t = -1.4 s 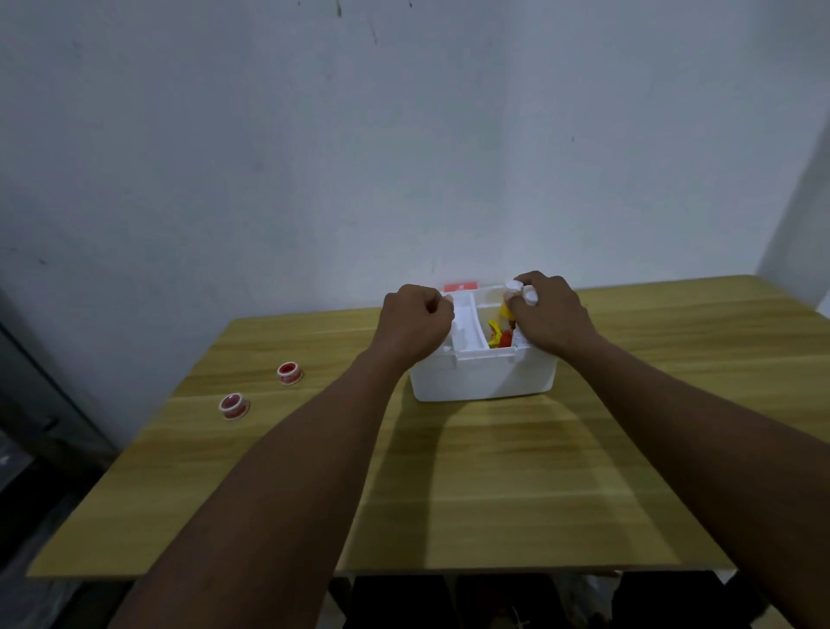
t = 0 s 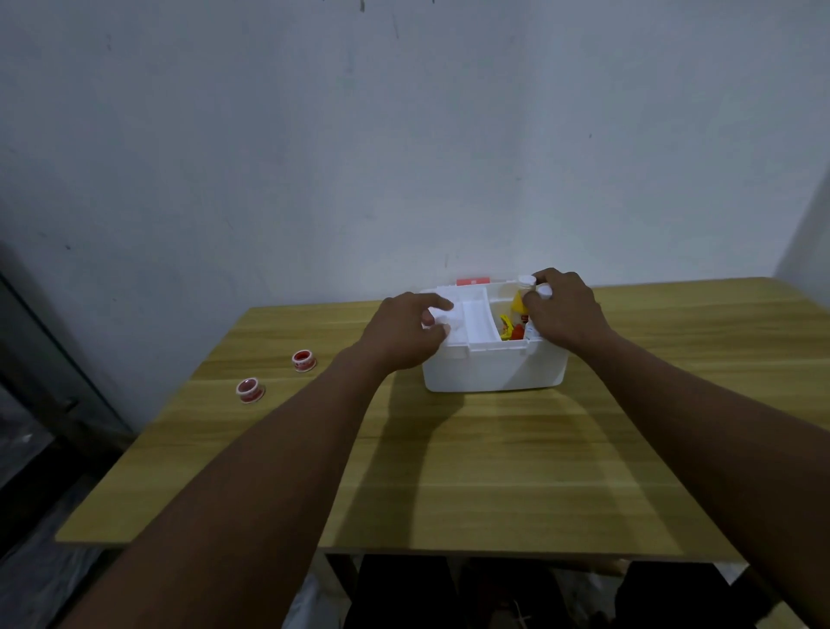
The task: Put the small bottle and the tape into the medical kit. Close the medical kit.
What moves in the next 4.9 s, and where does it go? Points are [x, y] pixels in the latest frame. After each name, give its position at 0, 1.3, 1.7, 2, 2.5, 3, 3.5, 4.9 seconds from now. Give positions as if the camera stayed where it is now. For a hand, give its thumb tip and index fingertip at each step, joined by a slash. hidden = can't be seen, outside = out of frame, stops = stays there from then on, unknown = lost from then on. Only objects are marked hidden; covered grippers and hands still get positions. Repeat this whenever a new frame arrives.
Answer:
red and white tape roll: [303, 359] hidden hidden [305, 288] [374, 291] [379, 307] stops
red and white tape roll: [249, 389] hidden hidden hidden hidden [349, 302] [356, 316] [356, 316]
clear medical kit lid with red handle: [479, 283] [479, 283] [479, 283] [479, 283] [479, 283] [479, 283] [479, 283] [408, 242]
left hand: [445, 322]/[450, 307] [305, 342]/[298, 328] [310, 354]/[310, 332] [335, 300]/[319, 279] [396, 307]/[385, 281] [372, 312]/[362, 287] [371, 307]/[358, 294] [324, 248]/[353, 279]
right hand: [529, 290]/[530, 281] [458, 294]/[461, 286] [459, 294]/[461, 284] [457, 293]/[462, 284] [460, 295]/[462, 284] [458, 294]/[462, 284] [456, 294]/[462, 284] [486, 258]/[473, 255]

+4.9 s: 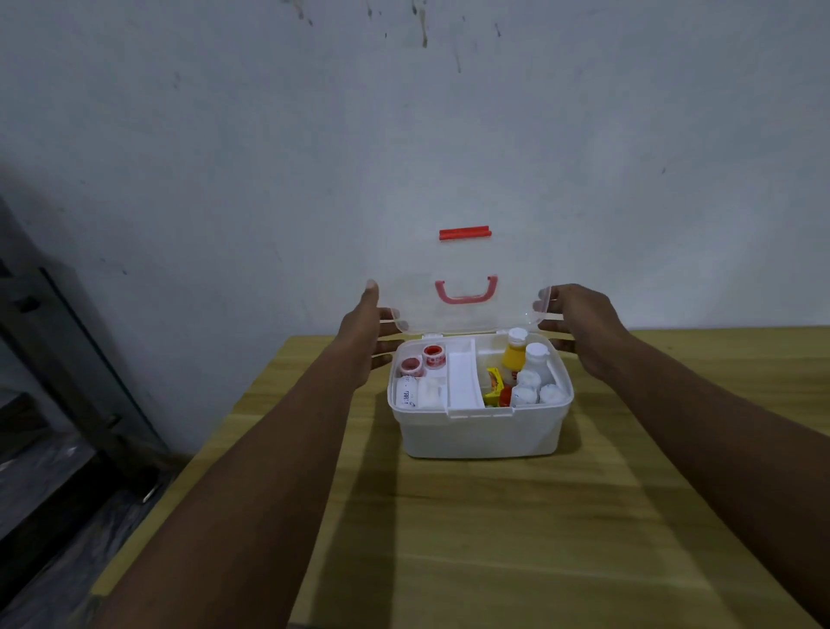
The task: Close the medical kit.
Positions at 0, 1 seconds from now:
clear medical kit lid with red handle: [466, 281] [472, 361]
left hand: [375, 285]/[402, 316] [440, 353]/[400, 334]
right hand: [549, 301]/[534, 296] [488, 405]/[511, 316]

